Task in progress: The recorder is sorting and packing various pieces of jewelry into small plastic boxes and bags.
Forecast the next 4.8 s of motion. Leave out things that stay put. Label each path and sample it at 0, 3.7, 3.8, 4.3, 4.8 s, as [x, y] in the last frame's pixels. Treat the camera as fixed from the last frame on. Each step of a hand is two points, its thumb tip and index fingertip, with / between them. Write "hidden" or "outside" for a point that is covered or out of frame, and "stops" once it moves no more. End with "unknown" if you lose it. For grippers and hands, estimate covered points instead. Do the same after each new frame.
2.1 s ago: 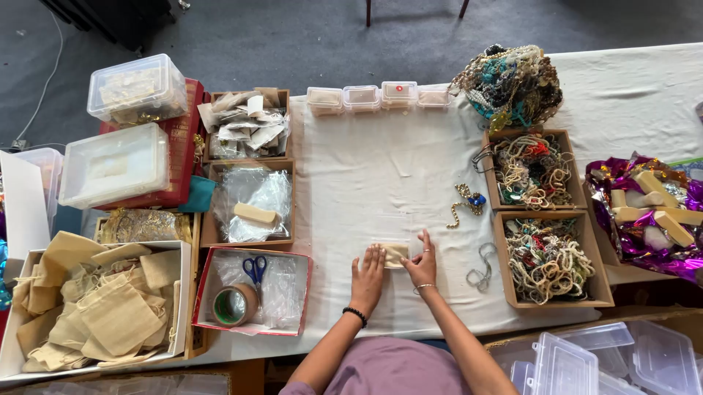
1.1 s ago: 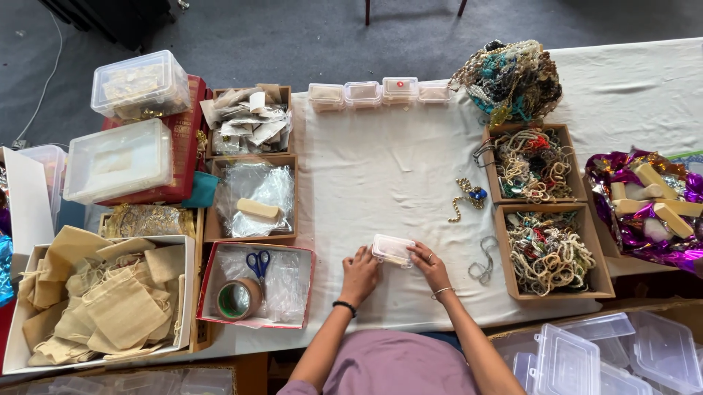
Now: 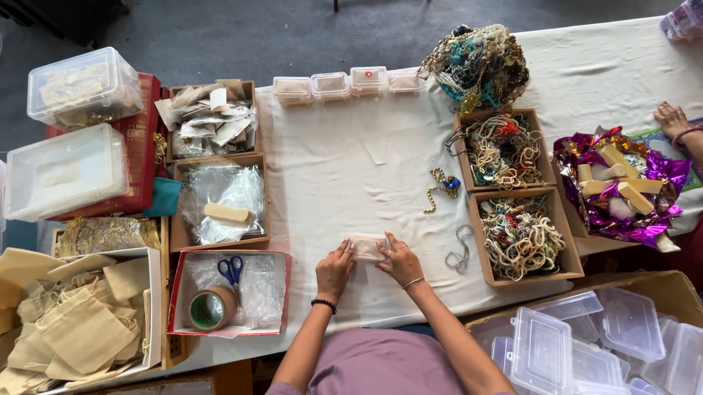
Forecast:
small clear plastic box with beige pouch inside: [368, 248] [406, 92] stops
gold necklace with blue pendant: [443, 187] [443, 187] [443, 187] [440, 204] [443, 217]
right hand: [378, 266]/[375, 244] [408, 115]/[396, 88] [402, 148]/[400, 126] [397, 231]/[398, 210] [479, 192]/[487, 174]

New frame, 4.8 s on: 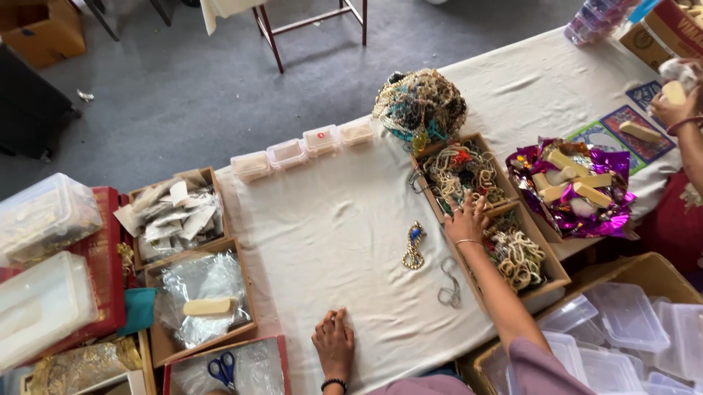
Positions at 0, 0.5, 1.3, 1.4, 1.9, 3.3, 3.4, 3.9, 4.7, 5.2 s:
cream bead necklace: hidden hidden [364, 269] [363, 275] [362, 288] [360, 300] [360, 299] [338, 302] [359, 304] [373, 305]
left hand: [345, 328]/[340, 309] [348, 331]/[342, 311] [349, 282]/[354, 272] [344, 288]/[347, 277] [318, 309]/[319, 301] [353, 289]/[363, 307] [357, 290]/[365, 306] [319, 291]/[324, 277] [392, 300]/[394, 310] [334, 290]/[350, 280]
right hand: [447, 215]/[450, 196] [424, 215]/[432, 201] [381, 251]/[379, 243] [382, 262]/[379, 253] [412, 276]/[417, 258] [356, 282]/[357, 277] [354, 281]/[356, 276] [352, 311]/[352, 303] [381, 286]/[366, 281] [378, 282]/[363, 278]

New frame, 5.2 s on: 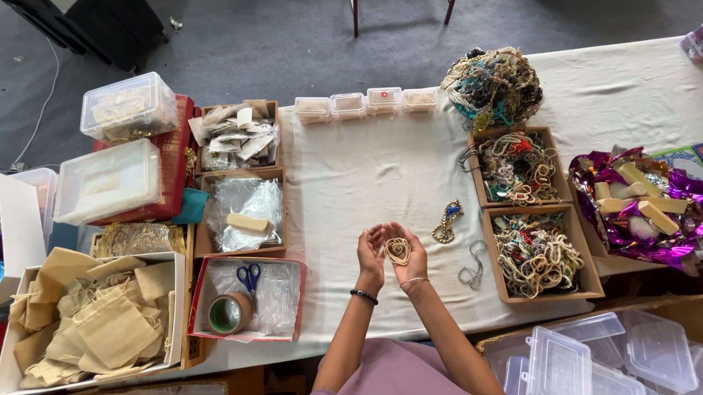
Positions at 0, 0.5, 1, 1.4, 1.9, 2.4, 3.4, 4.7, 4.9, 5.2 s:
cream bead necklace: [398, 250] [380, 252] [380, 242] [387, 236] [387, 240] [379, 242] [382, 229] [370, 231] [369, 229] [369, 222]
left hand: [364, 230]/[381, 226] [366, 232]/[376, 219] [369, 228]/[385, 219] [356, 223]/[367, 218] [346, 245]/[347, 240] [369, 239]/[371, 236] [302, 227]/[301, 230] [352, 199]/[380, 206] [355, 195]/[390, 208] [362, 199]/[394, 209]
right hand: [407, 231]/[394, 224] [396, 234]/[391, 225] [388, 239]/[390, 228] [417, 223]/[416, 221] [406, 239]/[405, 233] [385, 238]/[387, 233] [457, 221]/[458, 220] [375, 233]/[376, 229] [373, 224]/[371, 219] [371, 207]/[370, 203]

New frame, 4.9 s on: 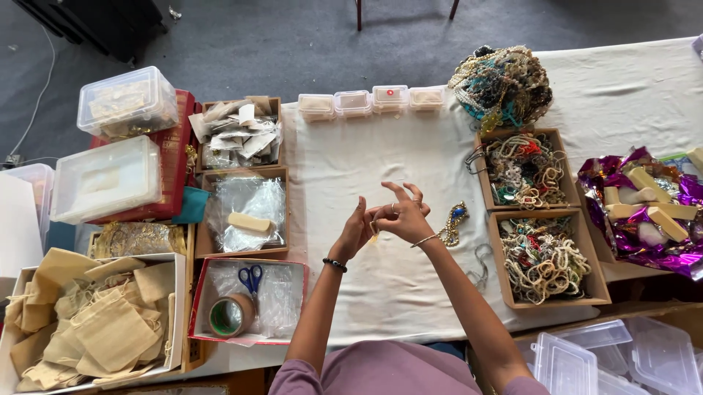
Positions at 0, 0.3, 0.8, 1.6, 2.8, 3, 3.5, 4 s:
cream bead necklace: [375, 232] [374, 224] [377, 229] [371, 232] [372, 233] [376, 235] [383, 244] [390, 251]
left hand: [360, 197]/[396, 210] [368, 201]/[400, 211] [377, 223]/[408, 231] [358, 212]/[373, 210] [360, 218]/[368, 215] [364, 219]/[374, 220] [387, 239]/[381, 227] [124, 291]/[104, 287]
right hand: [378, 226]/[376, 220] [377, 210]/[376, 205] [375, 195]/[374, 191] [382, 243]/[380, 238] [383, 234]/[389, 233] [401, 223]/[398, 214] [394, 235]/[379, 224] [395, 237]/[383, 227]

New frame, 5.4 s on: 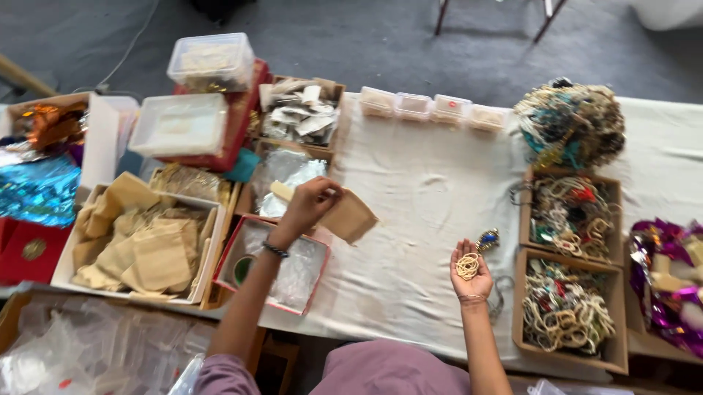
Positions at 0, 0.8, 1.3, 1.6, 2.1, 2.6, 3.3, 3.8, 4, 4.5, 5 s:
cream bead necklace: [468, 266] [429, 282] [411, 260] [404, 253] hidden hidden hidden hidden hidden hidden hidden
beige cloth drawstring pouch: [348, 216] [382, 226] [397, 239] [402, 242] [407, 237] [410, 246] [416, 272] [415, 259] [420, 260] [415, 278] [407, 270]
left hand: [339, 200]/[343, 194] [391, 240]/[390, 238] [401, 246]/[399, 242] [401, 245]/[400, 241] [414, 247]/[411, 245] [426, 267]/[428, 264] [405, 260]/[404, 264] [407, 260]/[410, 255] [398, 263]/[402, 264] [402, 266]/[413, 257] [399, 268]/[398, 253]
right hand: [480, 255]/[474, 241] [438, 268]/[425, 258] [419, 248]/[405, 245] [424, 246]/[409, 249] [424, 251]/[418, 248] [429, 247]/[420, 249] [429, 262]/[426, 266] [428, 261]/[411, 266] [428, 263]/[424, 258] [423, 276]/[415, 266] [432, 266]/[422, 251]

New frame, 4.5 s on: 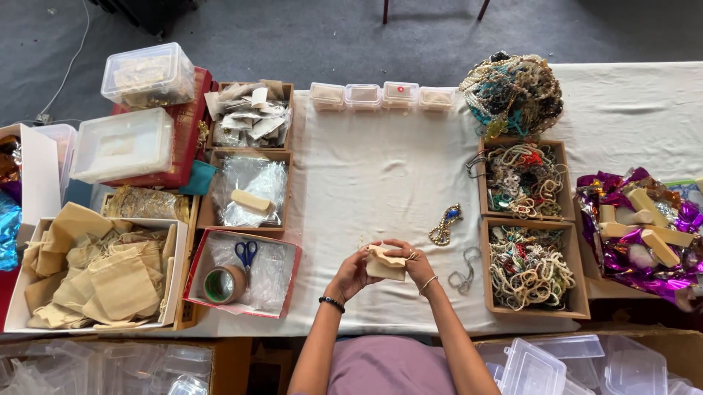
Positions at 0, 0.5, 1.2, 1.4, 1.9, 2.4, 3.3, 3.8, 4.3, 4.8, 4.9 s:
beige cloth drawstring pouch: [386, 262] [377, 256] [417, 229] [415, 228] [432, 229] [428, 232] [435, 238] [432, 245] [435, 248] [389, 277] [395, 267]
small empty clear plastic box: hidden hidden hidden hidden hidden [167, 317] [382, 275] [382, 275] [375, 265] [378, 256] [378, 256]
small clear plastic box: hidden hidden hidden hidden hidden [102, 331] outside hidden hidden hidden hidden
left hand: [370, 252]/[381, 242] [369, 256]/[367, 241] outside/[127, 393] outside outside [177, 330]/[156, 337] [95, 366]/[91, 351] [369, 288]/[367, 294] [370, 275]/[369, 274] [361, 266]/[352, 248] [360, 267]/[351, 249]
right hand: [393, 260]/[385, 251] [400, 249]/[390, 235] [423, 235]/[426, 226] [421, 233]/[425, 225] [436, 236]/[440, 227] [435, 237]/[438, 230] [441, 244]/[447, 237] [438, 250]/[441, 243] [442, 252]/[445, 245] [402, 277]/[394, 268] [408, 267]/[401, 257]

